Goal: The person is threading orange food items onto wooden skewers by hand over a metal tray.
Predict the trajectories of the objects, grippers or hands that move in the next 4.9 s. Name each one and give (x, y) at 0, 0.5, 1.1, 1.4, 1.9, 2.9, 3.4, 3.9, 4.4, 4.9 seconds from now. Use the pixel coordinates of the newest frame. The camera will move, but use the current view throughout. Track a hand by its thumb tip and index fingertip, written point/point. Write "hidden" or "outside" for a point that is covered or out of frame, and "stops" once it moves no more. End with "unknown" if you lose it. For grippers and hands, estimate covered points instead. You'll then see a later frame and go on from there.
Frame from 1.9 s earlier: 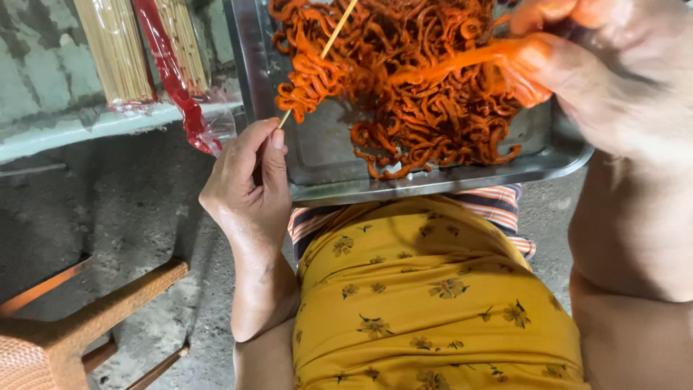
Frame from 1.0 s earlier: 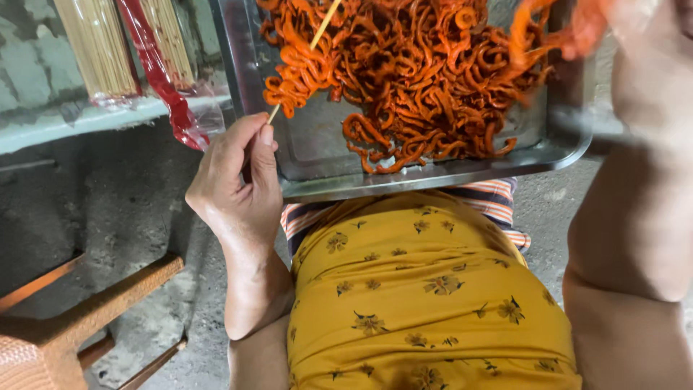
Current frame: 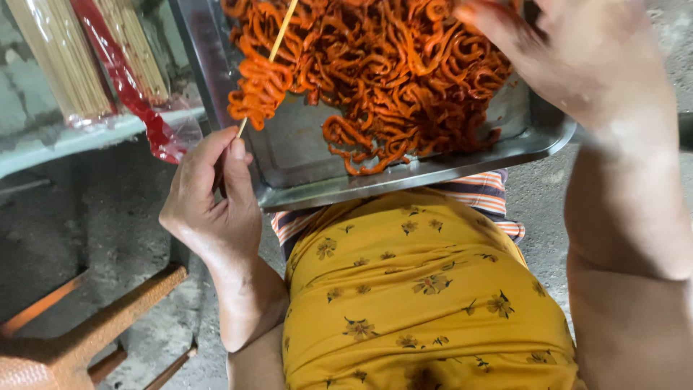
wooden skewer with orange food: (269, 65) (288, 67) (296, 58) (310, 67) (383, 97) (380, 98) (377, 101) (384, 99) (369, 84) (386, 93)
orange food strand: (520, 17) outside stops
orange food strand: hidden (440, 80) (469, 73) (560, 70) (439, 62) (442, 58) (441, 61) (436, 69) (461, 39) (448, 53)
left hand: (233, 140)/(230, 137) (249, 139)/(240, 133) (251, 144)/(241, 136) (256, 153)/(248, 142) (314, 155)/(308, 147) (308, 163)/(306, 152) (308, 160)/(306, 149) (317, 157)/(314, 146) (305, 152)/(296, 140) (316, 149)/(311, 141)
right hand: (482, 29)/(496, 12) (430, 98)/(447, 90) (497, 99)/(500, 83) (509, 91)/(513, 74) (461, 44)/(449, 29) (458, 51)/(451, 39) (460, 55)/(455, 49) (451, 55)/(444, 39) (502, 49)/(510, 34) (478, 43)/(476, 28)

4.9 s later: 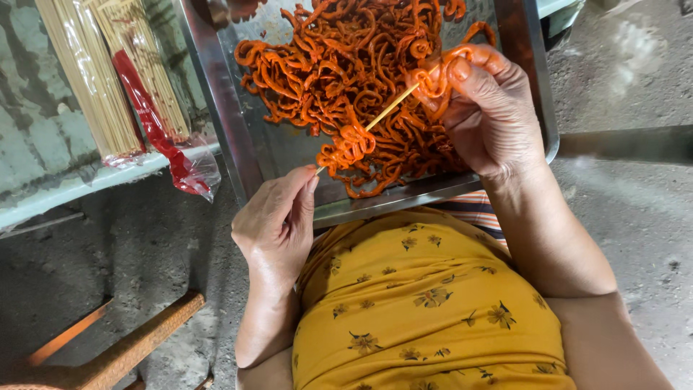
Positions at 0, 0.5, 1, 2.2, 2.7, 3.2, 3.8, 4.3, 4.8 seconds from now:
wooden skewer with orange food: (378, 119) (349, 101) (376, 114) (373, 114) (371, 118) (383, 120) (363, 104) (381, 119) (380, 121)
orange food strand: (436, 79) (431, 65) (436, 68) (434, 66) (427, 70) (429, 86) (411, 67) (428, 83) (428, 84)
left hand: (313, 175)/(307, 168) (298, 169)/(289, 161) (317, 172)/(311, 166) (312, 174)/(304, 163) (306, 175)/(301, 163) (324, 180)/(317, 168) (301, 171)/(294, 162) (319, 176)/(312, 167) (315, 178)/(309, 168)
right hand: (464, 69)/(462, 56) (471, 62)/(463, 56) (464, 54)/(456, 48) (457, 59)/(457, 53) (449, 69)/(456, 64) (444, 73)/(438, 62) (485, 80)/(495, 61) (466, 61)/(464, 53) (464, 70)/(463, 62)

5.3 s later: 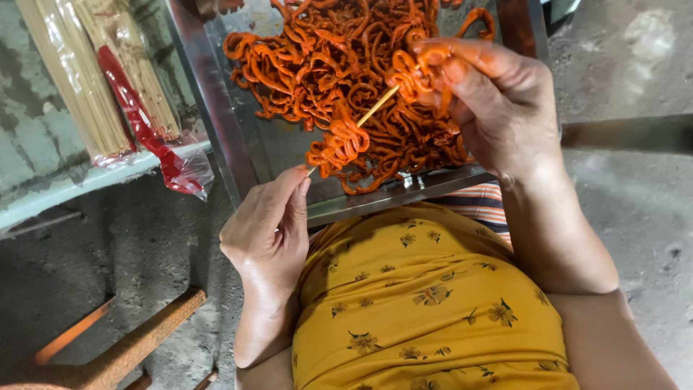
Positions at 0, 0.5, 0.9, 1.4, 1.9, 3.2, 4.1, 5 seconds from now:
wooden skewer with orange food: (367, 115) (381, 121) (381, 124) (387, 119) (363, 103) (377, 112) (377, 120) (374, 108)
orange food strand: (418, 76) (427, 83) (426, 88) (422, 89) (397, 74) (417, 84) (418, 93) (412, 78)
left hand: (304, 178)/(296, 170) (315, 177)/(309, 173) (314, 183)/(310, 171) (321, 186)/(319, 173) (300, 175)/(289, 165) (312, 173)/(304, 165) stops
right hand: (462, 68)/(445, 50) (464, 56)/(443, 56) (456, 70)/(448, 70) (443, 77)/(437, 72) (456, 81)/(469, 63) (466, 60)/(451, 47) (451, 80)/(443, 72) (503, 72)/(509, 56)

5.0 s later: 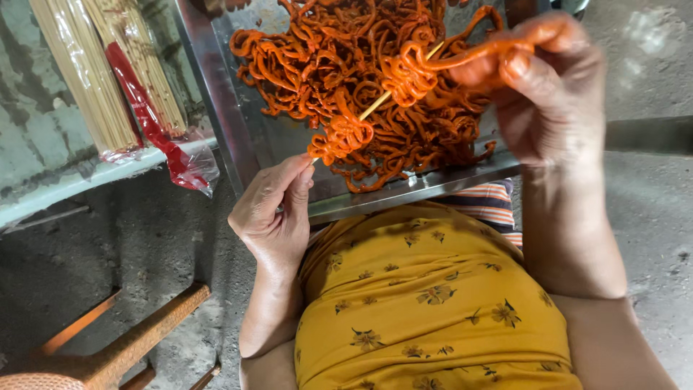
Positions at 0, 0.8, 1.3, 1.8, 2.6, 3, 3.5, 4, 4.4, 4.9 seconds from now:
wooden skewer with orange food: (376, 104) (384, 110) (383, 113) (389, 114) (388, 111) (387, 112) (388, 119) (381, 110) (392, 108) (390, 109)
orange food strand: (414, 74) (420, 78) (419, 86) (427, 82) (421, 83) (422, 83) (420, 93) (402, 93) (414, 91) (413, 89)
left hand: (310, 168)/(303, 157) (316, 170)/(308, 162) (312, 168)/(306, 159) (321, 169)/(313, 163) (319, 170)/(311, 162) (320, 171)/(312, 163) (322, 175)/(316, 166) (314, 174)/(304, 163) (318, 170)/(310, 161) (323, 170)/(315, 162)
right hand: (506, 69)/(512, 52) (468, 53)/(471, 47) (446, 74)/(453, 60) (423, 93)/(434, 66) (465, 64)/(468, 51) (463, 69)/(468, 60) (457, 82)/(462, 68) (423, 121)/(428, 82) (491, 66)/(492, 51) (473, 59)/(470, 49)

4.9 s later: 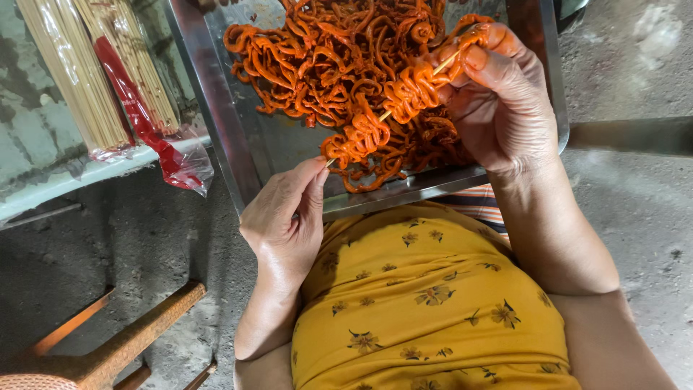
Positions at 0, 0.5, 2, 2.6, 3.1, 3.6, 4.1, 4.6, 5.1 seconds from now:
wooden skewer with orange food: (394, 106) (394, 114) (391, 114) (399, 108) (395, 107) (391, 109) (390, 112) (396, 121) (386, 105)
orange food strand: (418, 87) (418, 95) (413, 98) (422, 85) (416, 90) (409, 93) (401, 99) (410, 110) (401, 92)
left hand: (325, 168)/(317, 160) (322, 174)/(317, 165) (324, 171)/(319, 159) (326, 165)/(319, 158) (330, 167)/(320, 159) (327, 170)/(318, 159) (333, 168)/(329, 160) (341, 167)/(338, 157) (328, 165)/(321, 157)
right hand: (479, 56)/(477, 46) (473, 66)/(480, 48) (441, 81)/(449, 64) (418, 106)/(433, 54) (448, 73)/(446, 50) (439, 79)/(442, 67) (401, 107)/(402, 78) (419, 105)/(411, 100) (408, 124)/(414, 87)

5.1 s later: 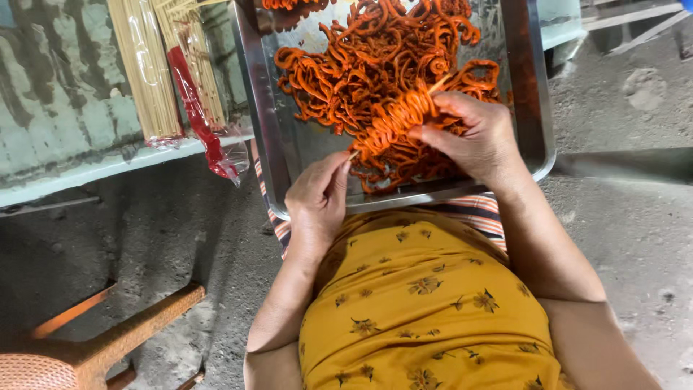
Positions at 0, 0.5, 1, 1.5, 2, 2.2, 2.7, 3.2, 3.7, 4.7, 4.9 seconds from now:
wooden skewer with orange food: (401, 117) (393, 129) (375, 122) (349, 116) (370, 123) (379, 124) (395, 136) (404, 138) (394, 140) stops
orange food strand: (414, 108) (408, 118) (389, 111) (367, 104) (382, 107) (394, 112) (410, 124) (421, 122) (411, 127) stops
left hand: (347, 163)/(343, 155) (330, 176)/(328, 167) (320, 174)/(317, 166) (301, 177)/(295, 167) (315, 175)/(311, 168) (322, 174)/(317, 168) (336, 181)/(333, 172) (345, 185)/(343, 179) (327, 178)/(328, 171) (332, 186)/(335, 175) (334, 182)/(333, 171)
right hand: (418, 136)/(425, 105) (475, 133)/(485, 121) (471, 135)/(471, 118) (512, 131)/(512, 122) (477, 105)/(479, 94) (451, 121)/(455, 84) (466, 118)/(471, 100) (472, 98)/(473, 89) (459, 105)/(456, 95) (449, 107)/(452, 98) (440, 115)/(439, 101)

